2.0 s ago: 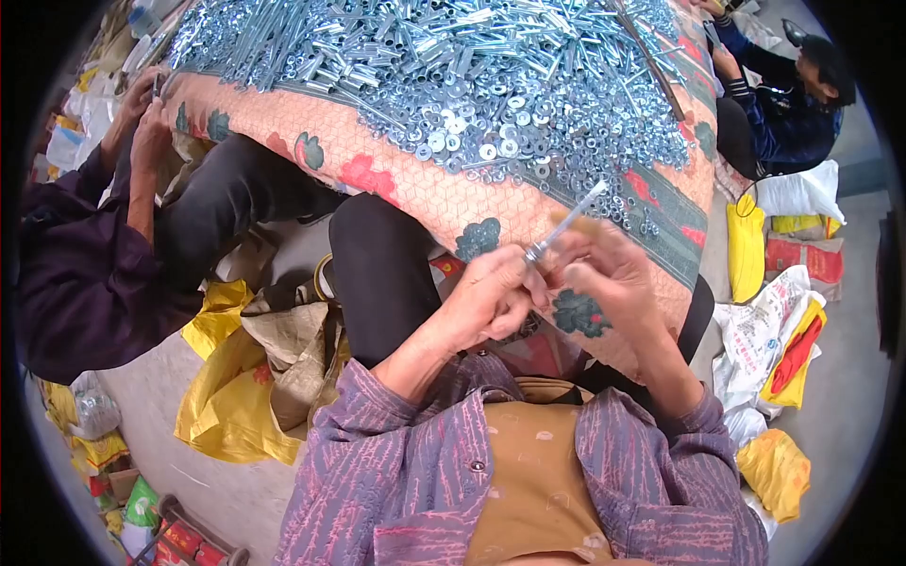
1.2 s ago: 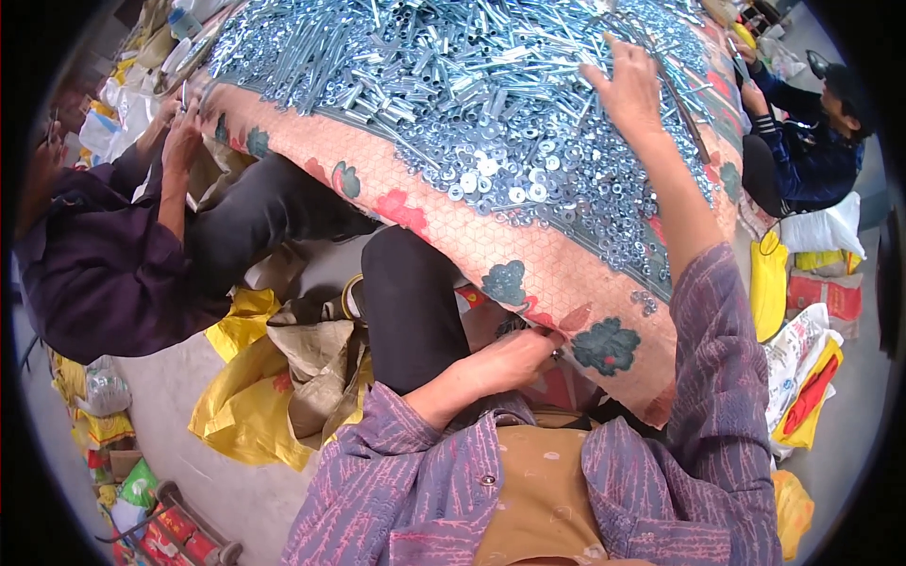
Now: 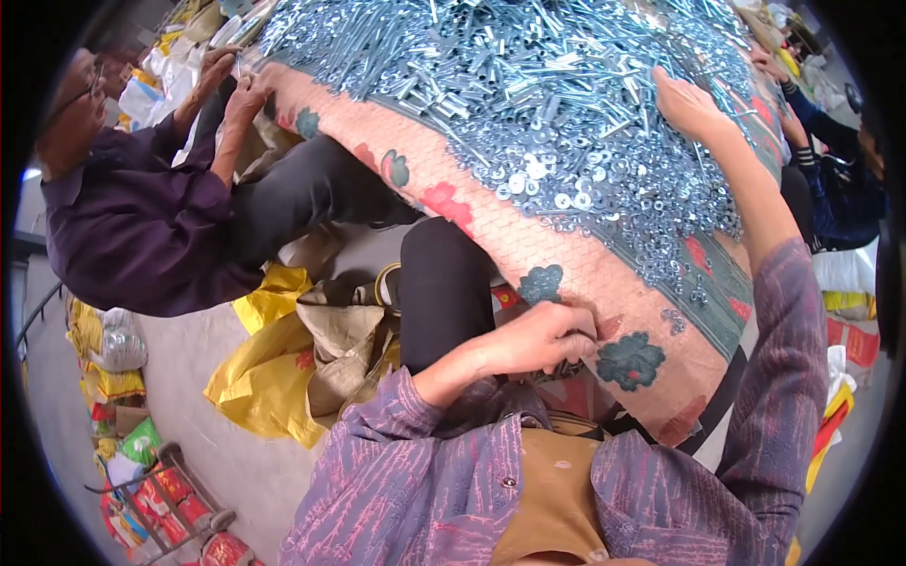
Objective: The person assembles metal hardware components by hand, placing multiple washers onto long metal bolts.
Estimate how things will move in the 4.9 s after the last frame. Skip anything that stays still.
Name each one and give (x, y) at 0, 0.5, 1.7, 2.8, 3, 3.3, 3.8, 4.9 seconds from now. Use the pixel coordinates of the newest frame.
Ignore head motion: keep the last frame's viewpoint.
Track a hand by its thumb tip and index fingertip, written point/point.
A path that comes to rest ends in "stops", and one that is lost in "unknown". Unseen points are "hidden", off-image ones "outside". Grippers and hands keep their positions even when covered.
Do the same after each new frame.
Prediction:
bunch of long metal bolts: hidden (716, 168) (672, 197) (624, 226) (628, 225) (629, 229) (632, 235) (655, 364)
left hand: (590, 346)/(590, 347) (504, 122)/(506, 122) (616, 220)/(618, 215) (640, 253)/(632, 231) (645, 246)/(638, 222) (646, 253)/(645, 225) (651, 257)/(646, 231) (650, 345)/(661, 335)
right hand: (666, 88)/(665, 83) (698, 137)/(700, 151) (673, 168)/(649, 171) (615, 253)/(615, 221) (622, 254)/(620, 227) (642, 254)/(630, 239) (647, 258)/(649, 249) (659, 314)/(639, 291)

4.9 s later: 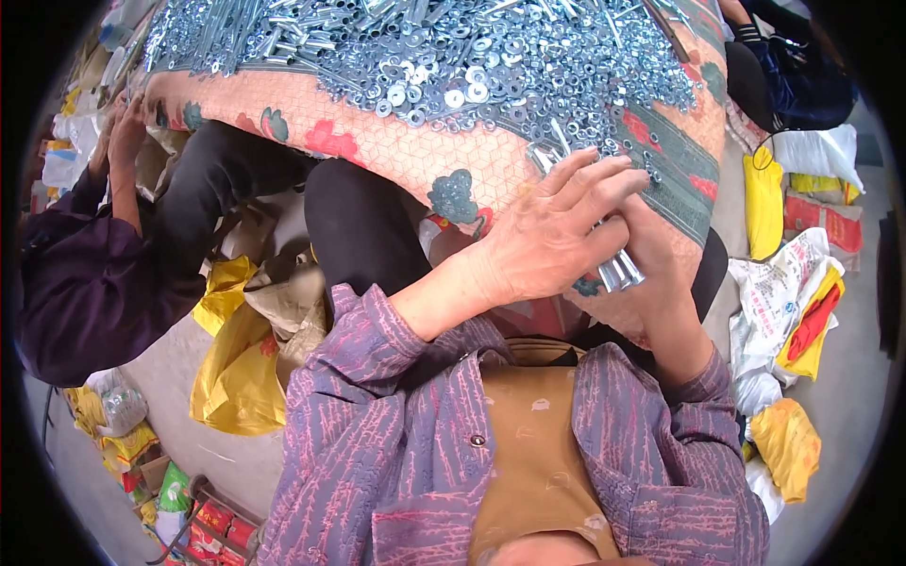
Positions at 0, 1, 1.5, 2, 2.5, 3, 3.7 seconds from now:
bunch of long metal bolts: (612, 263) (538, 172) (552, 146) (624, 160) (667, 182) (633, 210) (642, 208)
left hand: (600, 241)/(611, 226) (495, 159)/(476, 122) (459, 89)/(461, 77) (551, 180)/(553, 185) (550, 158)/(547, 137) (523, 139)/(540, 131) (552, 193)/(556, 179)
right hand: (603, 203)/(573, 180) (513, 179)/(511, 148) (550, 164)/(554, 150) (606, 150)/(571, 139) (664, 168)/(635, 169) (595, 226)/(595, 224) (608, 240)/(601, 218)

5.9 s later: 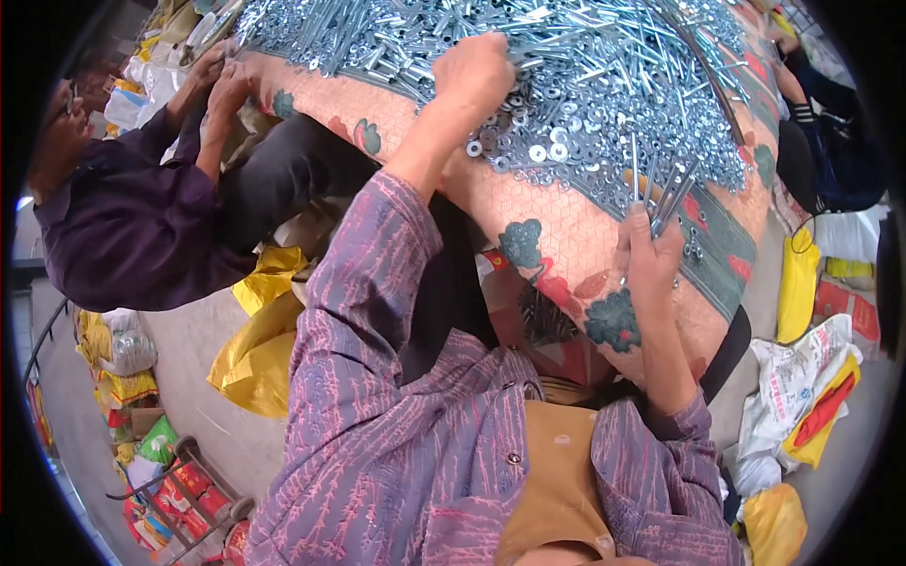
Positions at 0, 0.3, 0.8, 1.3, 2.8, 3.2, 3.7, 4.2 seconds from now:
bunch of long metal bolts: (661, 201) (667, 203) (663, 219) (657, 219) (648, 210) (623, 183) (549, 186) (519, 47)
left hand: (517, 64)/(493, 57) (553, 105)/(559, 111) (565, 181)/(573, 177) (582, 206)/(583, 200) (565, 162)/(562, 178) (578, 181)/(582, 194) (556, 164)/(574, 191) (518, 73)/(498, 65)
right hand: (635, 205)/(633, 183) (638, 208)/(637, 179) (630, 240)/(620, 221) (628, 246)/(610, 239) (624, 223)/(609, 212) (609, 202)/(594, 219) (642, 184)/(624, 180) (632, 205)/(617, 202)

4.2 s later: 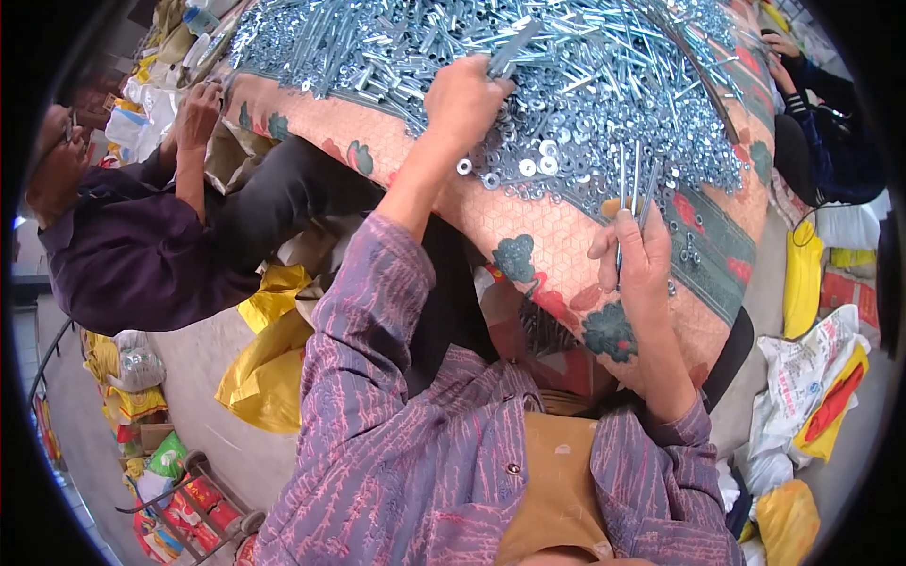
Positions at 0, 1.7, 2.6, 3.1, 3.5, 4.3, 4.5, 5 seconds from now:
bunch of long metal bolts: (507, 59) (520, 58) (536, 63) (490, 40) (522, 130) (539, 201) (570, 233) (545, 228)
left hand: (508, 85)/(488, 78) (500, 77)/(500, 62) (510, 81)/(508, 67) (515, 55)/(506, 56) (539, 140)/(545, 155) (577, 220)/(571, 225) (597, 242)/(593, 242) (572, 236)/(584, 232)
right hand: (625, 213)/(611, 211) (622, 204)/(604, 197) (625, 204)/(607, 198) (625, 207)/(607, 198) (619, 234)/(609, 210) (617, 274)/(606, 262) (638, 238)/(621, 219) (629, 234)/(612, 209)

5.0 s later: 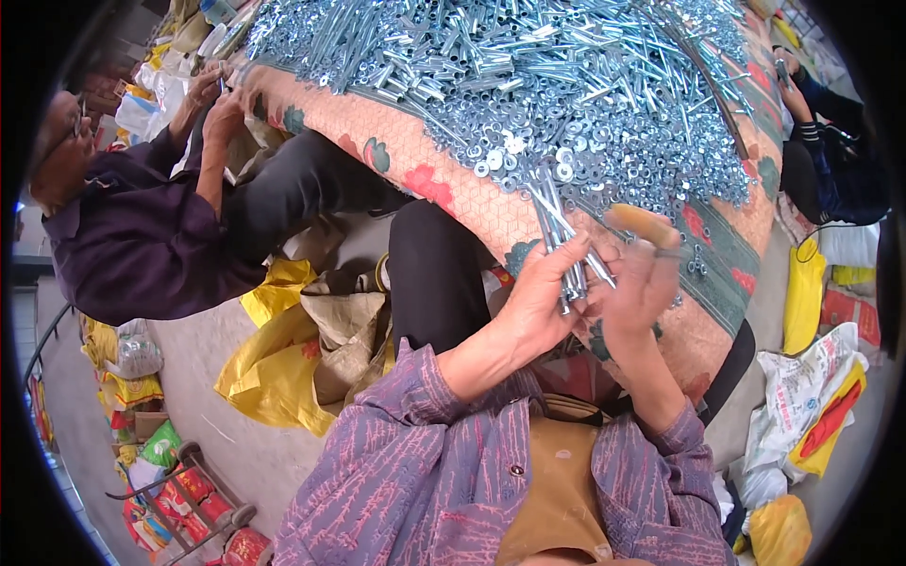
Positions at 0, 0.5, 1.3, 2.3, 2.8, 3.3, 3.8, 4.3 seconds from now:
bunch of long metal bolts: (558, 233) (525, 60) (567, 214) (573, 278) (562, 258) (573, 271) (552, 260) (553, 262)
left hand: (585, 242)/(596, 240) (511, 87)/(494, 76) (572, 266)/(570, 248) (591, 288)/(606, 281) (582, 276)/(590, 272) (597, 304)/(606, 286) (576, 299)/(575, 293) (569, 293)/(573, 293)
right hand: (640, 243)/(625, 218) (646, 242)/(626, 226) (642, 301)/(626, 267) (566, 312)/(594, 257) (580, 273)/(584, 229) (640, 256)/(645, 243) (648, 257)/(644, 244) (621, 260)/(622, 253)

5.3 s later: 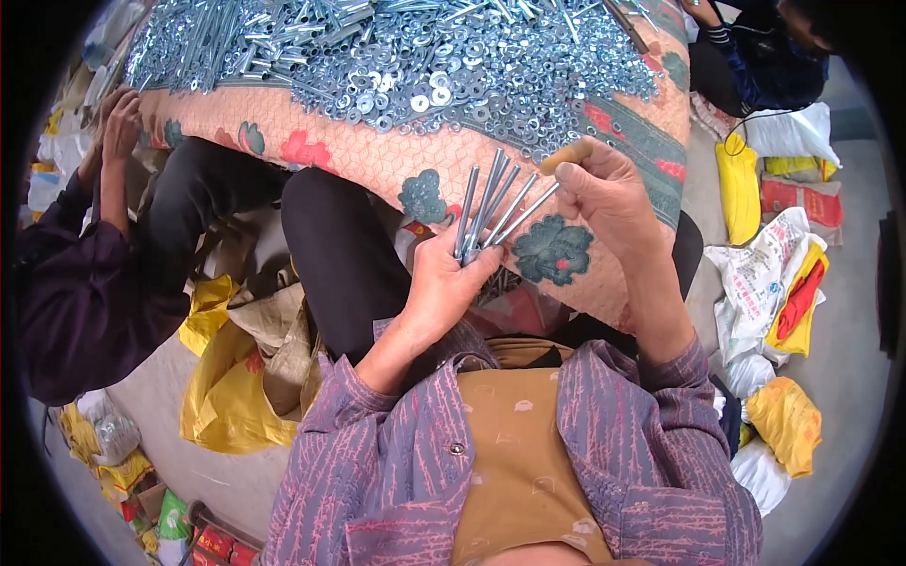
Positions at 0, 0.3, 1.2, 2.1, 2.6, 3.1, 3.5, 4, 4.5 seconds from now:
bunch of long metal bolts: (488, 215) (478, 214) (476, 201) (492, 203) (489, 206) (474, 190) (458, 196) stops
small metal washer: (558, 180) (511, 245) (510, 229) (521, 238) (513, 246) (518, 231) (522, 220) (520, 210) (525, 218)
small metal hex nut: hidden hidden hidden (578, 171) (583, 188) (567, 193) (553, 197) (537, 202) (539, 211)
left hand: (501, 250)/(495, 246) (502, 252)/(500, 252) (501, 239)/(498, 242) (513, 249)/(510, 248) (510, 257)/(504, 258) (507, 232)/(506, 235) (498, 236)/(491, 235) stops
right hand: (563, 168)/(552, 156) (540, 209)/(522, 202) (611, 104)/(614, 98) (583, 169)/(571, 142) (584, 183)/(578, 156) (554, 203)/(549, 186) (536, 207)/(534, 191) (535, 201)/(528, 198) (560, 179)/(545, 164)

